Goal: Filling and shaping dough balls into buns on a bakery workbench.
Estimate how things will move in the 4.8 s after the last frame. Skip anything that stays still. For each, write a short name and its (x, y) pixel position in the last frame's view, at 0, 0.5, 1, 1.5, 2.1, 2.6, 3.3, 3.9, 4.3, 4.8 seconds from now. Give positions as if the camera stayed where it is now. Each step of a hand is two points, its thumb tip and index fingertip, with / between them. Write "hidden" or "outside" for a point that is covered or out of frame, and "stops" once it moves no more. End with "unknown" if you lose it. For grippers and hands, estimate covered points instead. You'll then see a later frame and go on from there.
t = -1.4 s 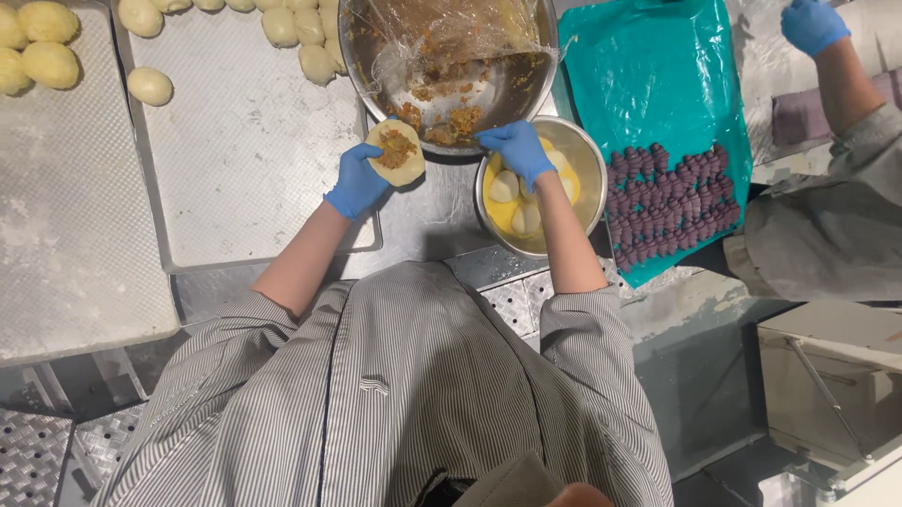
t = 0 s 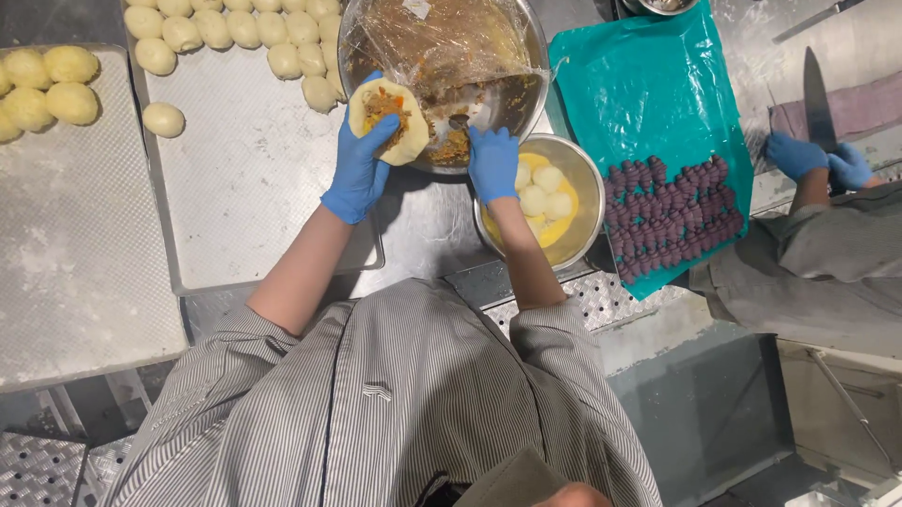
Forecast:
pale dough bun with filling: (389, 120) (398, 130) (446, 159) (487, 195) (490, 226) (490, 221) (492, 218) (499, 223) (508, 232) (516, 241)
left hand: (392, 121)/(379, 80) (400, 131)/(391, 83) (448, 165)/(449, 118) (495, 201)/(507, 162) (482, 223)/(503, 167) (492, 221)/(503, 205) (475, 217)/(485, 182) (494, 212)/(496, 205) (502, 229)/(509, 216) (512, 239)/(533, 215)
right hand: (474, 141)/(474, 127) (476, 138)/(482, 118) (482, 183)/(487, 167) (507, 207)/(507, 186) (515, 231)/(513, 212) (518, 229)/(520, 207) (500, 236)/(494, 219) (504, 234)/(504, 219) (517, 236)/(538, 208) (514, 240)/(527, 231)

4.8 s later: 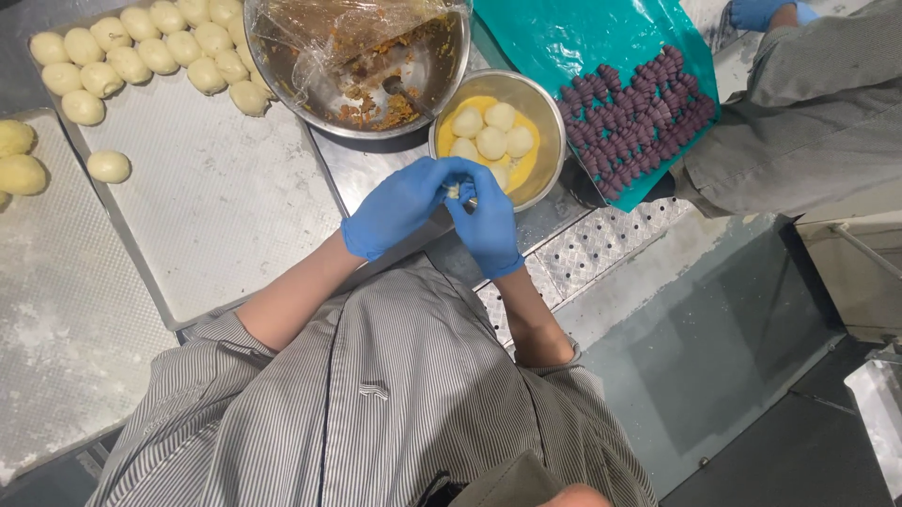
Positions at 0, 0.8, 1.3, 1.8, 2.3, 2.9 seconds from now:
pale dough bun with filling: (451, 192) (423, 199) (424, 178) (424, 138) (433, 136) (443, 153)
left hand: (446, 191)/(456, 160) (431, 156)/(447, 177) (409, 141)/(429, 158) (402, 112)/(424, 118) (424, 117)/(430, 98) (418, 120)/(439, 103)
right hand: (450, 192)/(460, 179) (437, 202)/(422, 180) (430, 196)/(418, 169) (417, 174)/(425, 137) (462, 158)/(471, 154) (479, 171)/(483, 150)

